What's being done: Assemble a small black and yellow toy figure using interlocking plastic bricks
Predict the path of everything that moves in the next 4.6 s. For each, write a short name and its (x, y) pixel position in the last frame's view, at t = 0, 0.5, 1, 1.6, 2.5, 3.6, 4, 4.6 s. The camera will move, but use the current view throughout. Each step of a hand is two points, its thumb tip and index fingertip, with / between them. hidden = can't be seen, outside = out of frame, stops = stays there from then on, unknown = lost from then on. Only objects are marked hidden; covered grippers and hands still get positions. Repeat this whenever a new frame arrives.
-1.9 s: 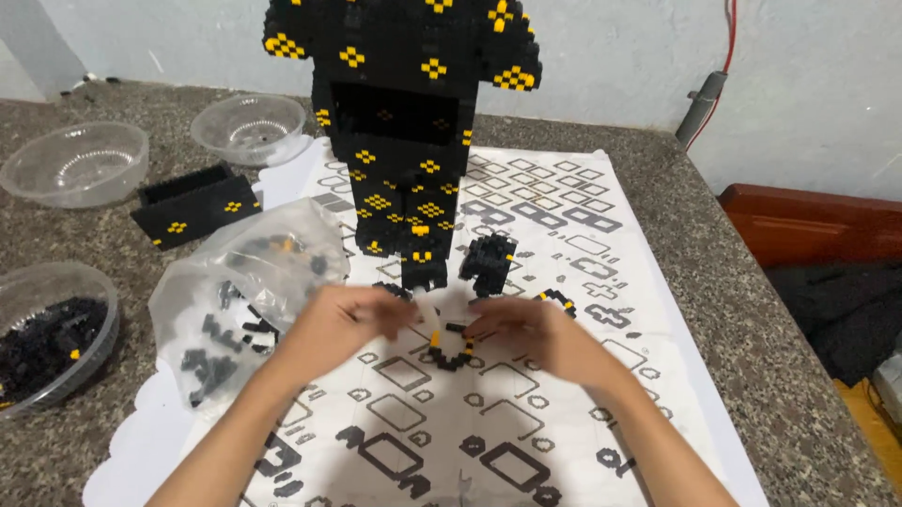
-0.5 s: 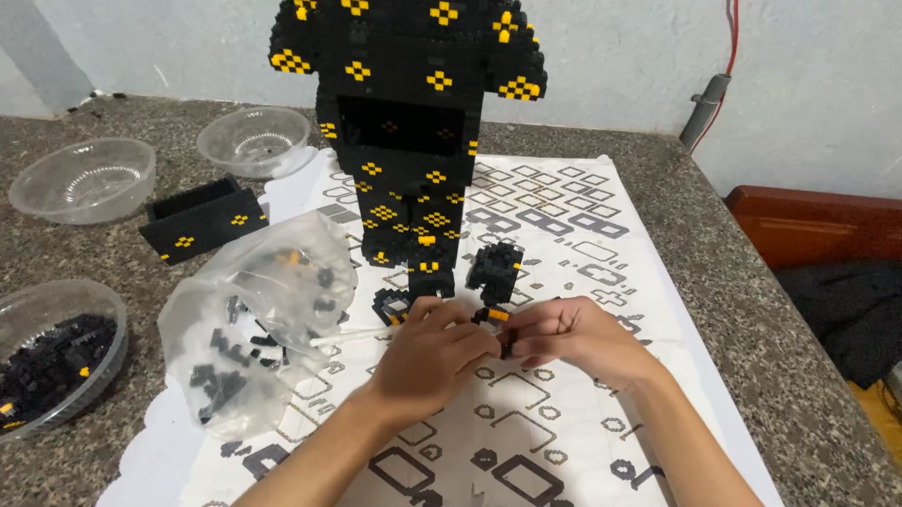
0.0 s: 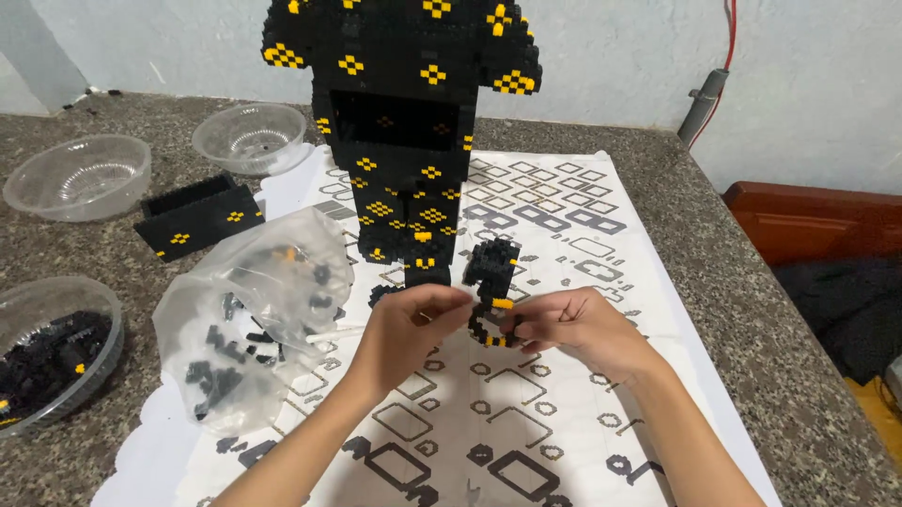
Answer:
clear plastic bag of bricks: (254, 317) (254, 317) (254, 317) (302, 307) (302, 310) (297, 314) (298, 315) (288, 311)
small translucent white plastic tool: (469, 294) (468, 304) (461, 318) stops
left hand: (469, 311)/(473, 299) (463, 315)/(469, 307) (295, 287)/(311, 293) (329, 329)/(354, 296) (290, 330)/(305, 317) (277, 336)/(303, 326) (287, 325)/(294, 316) (257, 327)/(280, 301)
right hand: (518, 331)/(503, 310) (519, 333)/(505, 310) (529, 315)/(514, 305) (526, 314)/(511, 302) stops

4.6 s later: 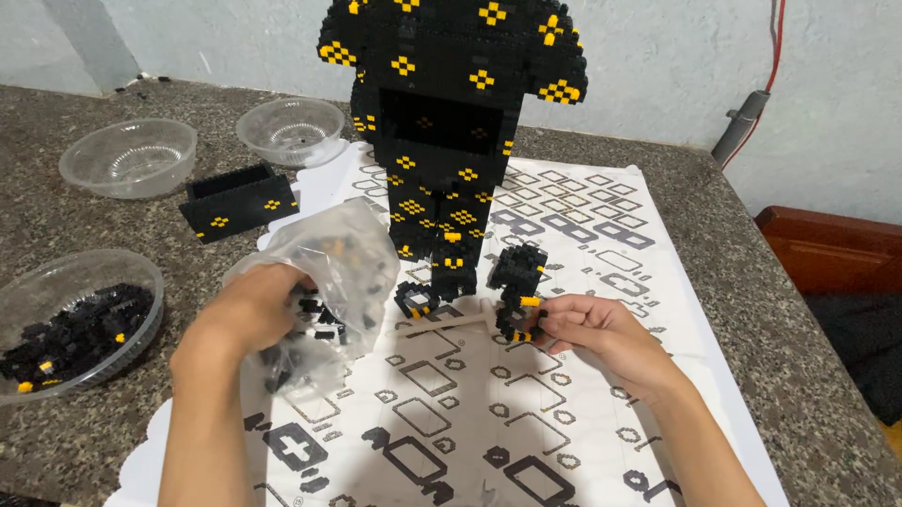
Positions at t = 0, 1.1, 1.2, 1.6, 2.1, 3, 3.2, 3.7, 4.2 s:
clear plastic bag of bricks: (318, 299) (328, 286) (332, 285) (340, 284) (334, 287) (328, 297) stops
left hand: (288, 312)/(311, 289) (342, 285)/(345, 280) (348, 285)/(351, 280) (364, 290)/(373, 285) (362, 294)/(364, 293) (529, 290)/(535, 266) (533, 289)/(539, 271) (530, 281)/(541, 274) (533, 287)/(544, 279)
right hand: (548, 326)/(533, 313) (548, 326)/(533, 313) (547, 327)/(530, 314) (548, 327)/(531, 312) (548, 326)/(531, 312) (553, 323)/(534, 311) (551, 324)/(534, 315) (558, 320)/(543, 310) (568, 320)/(554, 307)

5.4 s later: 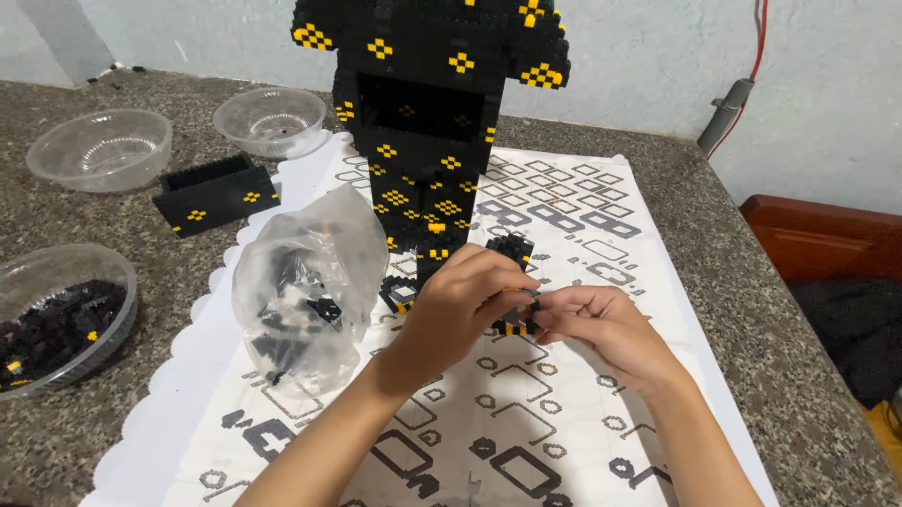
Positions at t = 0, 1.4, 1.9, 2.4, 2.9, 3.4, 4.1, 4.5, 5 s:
small black and yellow brick ring: (516, 314) (522, 328) (522, 329) (522, 329) (520, 332) (516, 365) stops
small translucent white plastic tool: hidden hidden hidden hidden hidden (471, 314) (510, 320) (518, 332) (522, 318)
left hand: (529, 293)/(535, 286) (525, 300)/(527, 288) (526, 302)/(528, 290) (526, 304)/(528, 292) (525, 309)/(525, 296) (460, 309)/(458, 305) (495, 320)/(505, 323) (500, 332)/(511, 326) (500, 319)/(510, 310)
right hand: (542, 320)/(530, 309) (543, 307)/(533, 297) (545, 308)/(534, 302) (544, 309)/(532, 303) (543, 314)/(529, 306) (534, 345)/(521, 344) (532, 350)/(522, 335) stops

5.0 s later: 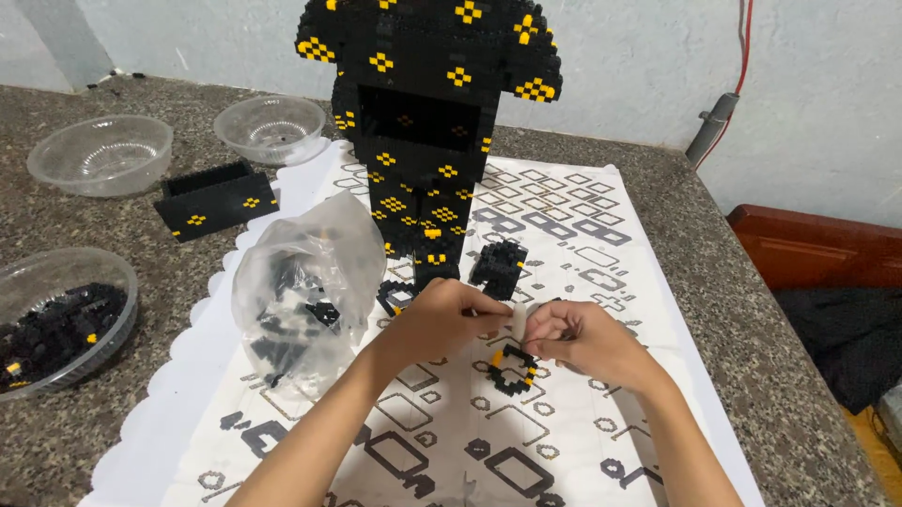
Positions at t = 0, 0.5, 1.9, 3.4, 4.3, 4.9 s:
small black and yellow brick ring: (512, 369) (512, 371) (522, 316) (509, 317) (510, 318) (509, 329)
left hand: (496, 323)/(506, 314) (498, 335)/(509, 329) (509, 311)/(517, 292) (503, 304)/(515, 288) (506, 306)/(514, 292) (505, 312)/(519, 303)
right hand: (529, 351)/(522, 339) (527, 353)/(518, 340) (542, 313)/(540, 282) (534, 319)/(530, 290) stops

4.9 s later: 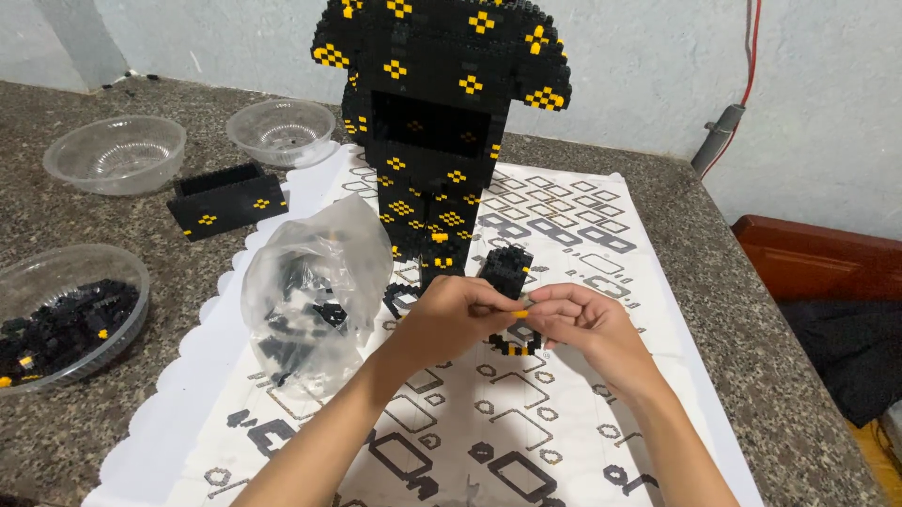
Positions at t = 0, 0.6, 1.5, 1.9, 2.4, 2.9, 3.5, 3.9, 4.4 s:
small black and yellow brick ring: (514, 332) (517, 332) (526, 319) (528, 316) (528, 314) (528, 315) (525, 325) stops
clear plastic bag of bricks: (314, 294) (314, 294) (314, 294) (314, 294) (314, 294) (314, 294) (314, 294) (318, 283) (307, 263)
left hand: (511, 316)/(524, 307) (510, 320)/(524, 306) (530, 363)/(541, 292) (525, 341)/(544, 284) (527, 339)/(540, 285) (525, 337)/(542, 287) (389, 333)/(397, 348) (323, 290)/(325, 279) (317, 258)/(315, 259)
right hand: (537, 325)/(531, 297) (532, 339)/(530, 295) (544, 320)/(547, 286) (548, 315)/(548, 280) (559, 316)/(553, 280) (558, 315)/(551, 281) (543, 313)/(537, 290) stops

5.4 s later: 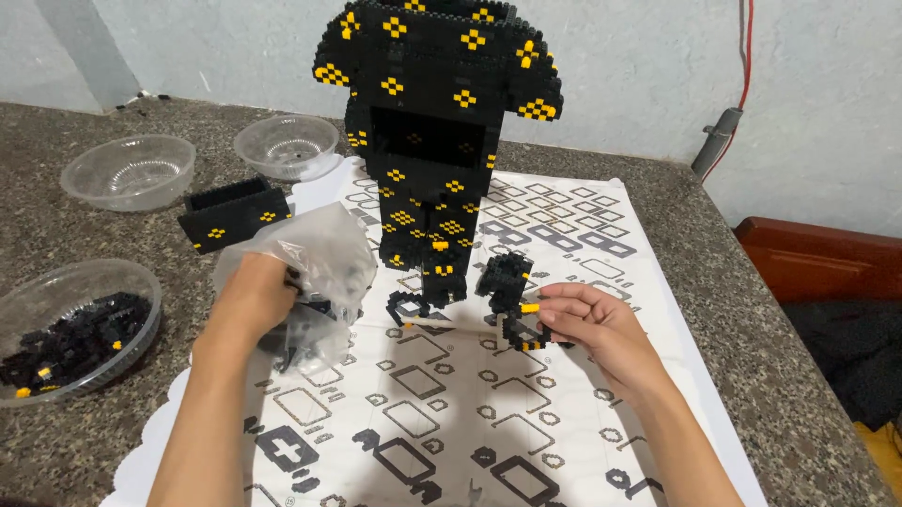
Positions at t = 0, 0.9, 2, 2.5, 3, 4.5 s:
clear plastic bag of bricks: (300, 286) (289, 279) (285, 276) (298, 276) stops
left hand: (287, 286)/(293, 274) (286, 272)/(282, 274) (294, 265)/(296, 275) (321, 266)/(321, 273) (329, 268)/(327, 272) (376, 300)/(391, 298)

